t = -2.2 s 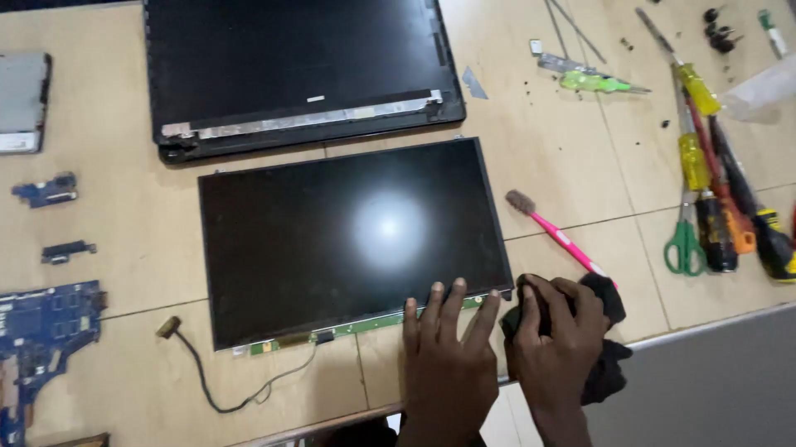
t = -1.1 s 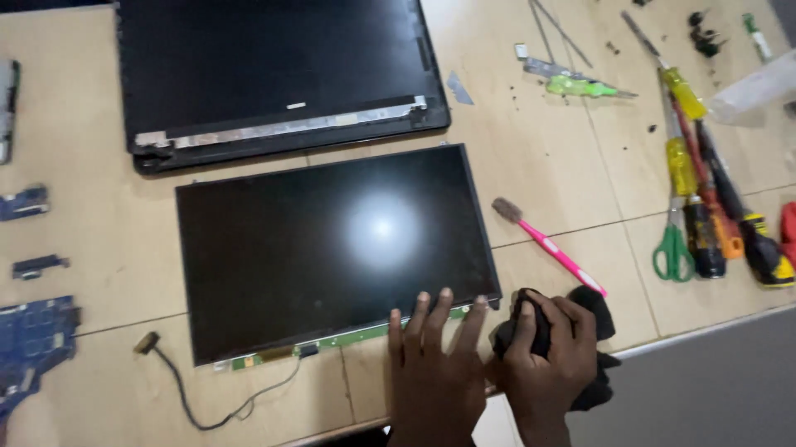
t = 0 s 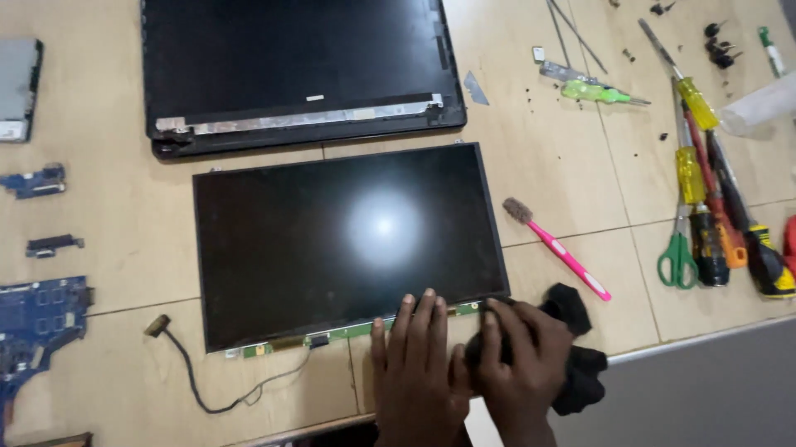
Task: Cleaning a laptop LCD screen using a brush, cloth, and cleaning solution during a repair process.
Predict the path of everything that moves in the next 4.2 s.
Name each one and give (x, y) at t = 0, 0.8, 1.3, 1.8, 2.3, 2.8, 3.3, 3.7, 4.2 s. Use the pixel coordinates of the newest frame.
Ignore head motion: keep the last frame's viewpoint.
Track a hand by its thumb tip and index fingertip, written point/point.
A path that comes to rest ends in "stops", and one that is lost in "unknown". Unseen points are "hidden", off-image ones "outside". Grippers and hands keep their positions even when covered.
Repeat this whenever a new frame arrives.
black cloth: (563, 351) (503, 364) (454, 370) (408, 379) (461, 350) (554, 322) (559, 340) (657, 308) (646, 284)
pink toothbrush: (556, 247) (556, 247) (556, 247) (556, 247) (556, 247) (556, 247) (556, 247) (556, 247) (571, 205)
left hand: (458, 346)/(441, 302) (381, 358)/(362, 319) (363, 371)/(354, 324) (263, 387)/(261, 341) (188, 385)/(165, 358) (454, 356)/(464, 335) (428, 314)/(428, 303) (467, 311)/(473, 294) (495, 315)/(499, 288)
right hand: (494, 312)/(496, 300) (423, 324)/(426, 310) (367, 338)/(361, 322) (319, 346)/(312, 329) (431, 349)/(430, 338) (547, 303)/(551, 293) (472, 301)/(471, 292) (618, 262)/(627, 268) (625, 204)/(623, 198)

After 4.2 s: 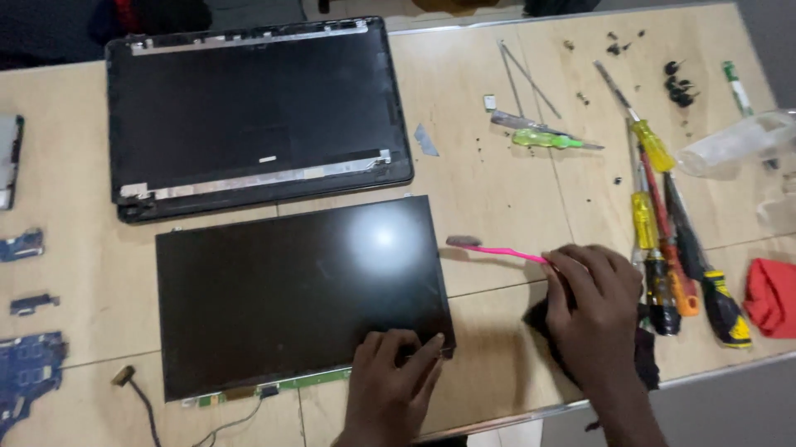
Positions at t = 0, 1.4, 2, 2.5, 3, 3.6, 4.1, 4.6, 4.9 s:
pink toothbrush: (512, 253) (510, 369) (508, 353) (517, 354) (484, 354) (443, 361) (415, 366) (406, 366) (407, 368)
left hand: (436, 363)/(438, 338) (366, 403)/(372, 375) (420, 409)/(416, 364) (419, 409)/(414, 364) (381, 425)/(359, 378) (373, 422)/(352, 377) (337, 435)/(307, 392) (338, 429)/(310, 389) (300, 442)/(259, 400)
right hand: (551, 263)/(548, 257) (519, 376)/(526, 376) (504, 345)/(513, 358) (515, 347)/(521, 359) (479, 347)/(482, 360) (430, 356)/(438, 364) (405, 359)/(411, 366) (395, 358)/(406, 362) (398, 361)/(407, 366)

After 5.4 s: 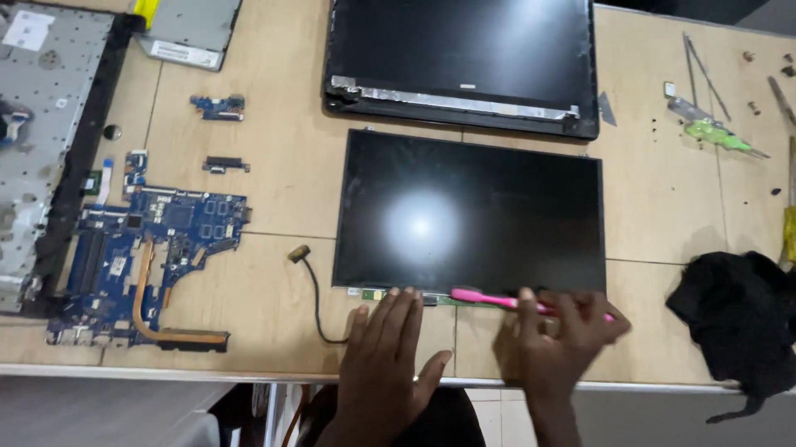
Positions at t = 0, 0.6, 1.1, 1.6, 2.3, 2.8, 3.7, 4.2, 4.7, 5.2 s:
black cloth: (740, 320) (740, 320) (740, 320) (740, 320) (707, 342) (719, 317) stops
pink toothbrush: (530, 305) (457, 291) (408, 286) (664, 257) (639, 263) stops
small metal blade: (607, 109) (607, 109) (607, 109) (607, 109) (607, 109) (607, 109) (664, 157) (491, 309) (458, 305) (483, 314)
left hand: (448, 354)/(419, 299) (393, 340)/(354, 295) (369, 339)/(324, 317) (384, 329)/(363, 285) (681, 365)/(747, 330) (634, 277)/(649, 233) (567, 310)/(569, 280) (429, 318)/(427, 306) (363, 306)/(350, 279) (464, 334)/(466, 305)
right hand: (526, 296)/(539, 300) (450, 281)/(463, 285) (402, 275)/(412, 282) (686, 294)/(682, 296) (711, 345)/(735, 325) (647, 127)/(646, 116) (667, 166)/(683, 168) (506, 317)/(501, 312) (466, 313)/(469, 307) (494, 322)/(491, 321)

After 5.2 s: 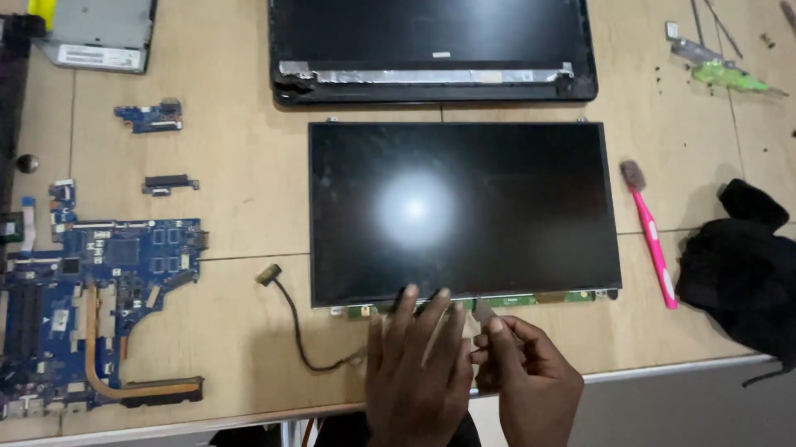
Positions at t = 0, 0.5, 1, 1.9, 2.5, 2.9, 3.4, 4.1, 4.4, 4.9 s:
small metal blade: (483, 312) (479, 309) (476, 308) (507, 308) (516, 307) (531, 306) (552, 306) (588, 305) (602, 302) (616, 300)
left hand: (463, 344)/(461, 310) (450, 338)/(456, 301) (446, 342)/(460, 299) (458, 339)/(474, 296) (475, 339)/(500, 297) (512, 332)/(525, 300) (556, 330)/(557, 297) (584, 333)/(595, 295) (609, 331)/(612, 292) (628, 322)/(629, 289)
right hand: (496, 322)/(492, 319) (494, 321)/(493, 320) (493, 320)/(494, 315) (525, 323)/(523, 318) (532, 320)/(525, 317) (553, 320)/(547, 313) (573, 317)/(574, 312) (611, 315)/(610, 313) (625, 312)/(625, 309) (640, 309)/(638, 307)

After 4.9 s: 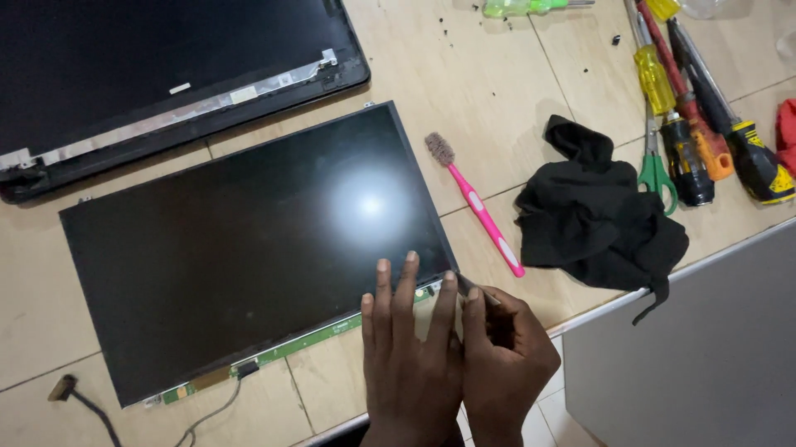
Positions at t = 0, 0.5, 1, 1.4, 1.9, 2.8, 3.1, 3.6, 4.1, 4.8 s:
black cloth: (599, 217) (599, 217) (599, 217) (599, 217) (599, 217) (599, 217) (599, 217) (595, 201) (514, 373) (446, 347)
small metal blade: (465, 284) (330, 341) (173, 407) (144, 412) (157, 407) (240, 371) (461, 230) (505, 174) stops
left hand: (459, 314)/(452, 278) (400, 368)/(412, 337) outside/(87, 436) outside/(70, 437) outside/(78, 433) (180, 428)/(172, 394) (184, 416)/(176, 382) (482, 340)/(485, 303) (480, 396)/(493, 360) (333, 425)/(298, 324)
right hand: (476, 293)/(477, 290) (474, 309)/(469, 308) (152, 436)/(155, 428) (100, 443)/(113, 442) (116, 437)/(121, 435) (216, 396)/(218, 392) (452, 256)/(465, 241) (568, 204)/(620, 181) (493, 415)/(535, 404) (514, 385)/(501, 357)

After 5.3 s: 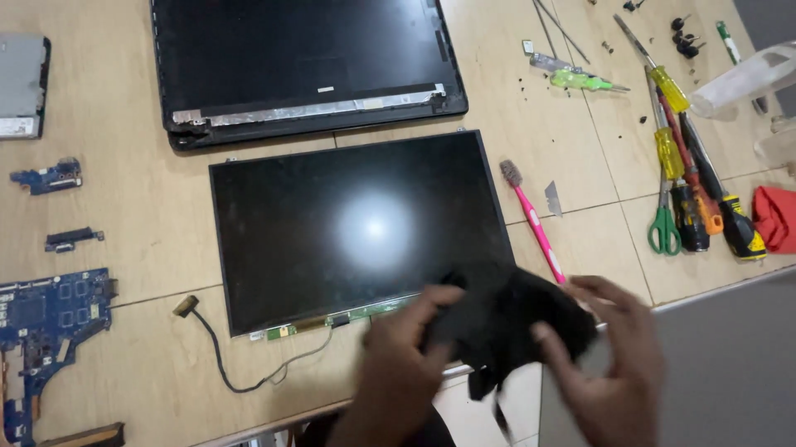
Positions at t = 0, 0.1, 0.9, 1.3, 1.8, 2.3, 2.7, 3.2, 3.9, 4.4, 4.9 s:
black cloth: (504, 320) (511, 309) (561, 324) (565, 323) (569, 322) (573, 322) (580, 320) (568, 323) (560, 322) (546, 323) (549, 325)
left hand: (446, 340)/(466, 302) (492, 351)/(501, 327) (477, 304)/(499, 271) (474, 312)/(501, 269) (482, 306)/(497, 271) (488, 308)/(499, 272) (484, 308)/(486, 275) (448, 326)/(439, 285) (444, 328)/(437, 287) (415, 337)/(410, 276) (398, 351)/(416, 278)
right hand: (542, 325)/(566, 290) (498, 352)/(502, 299) (531, 280)/(531, 279) (512, 277)/(522, 275) (514, 278)/(518, 264) (507, 284)/(511, 267) (520, 271)/(521, 261) (493, 280)/(498, 272) (478, 277)/(477, 272) (449, 285)/(447, 281) (452, 287)/(449, 282)

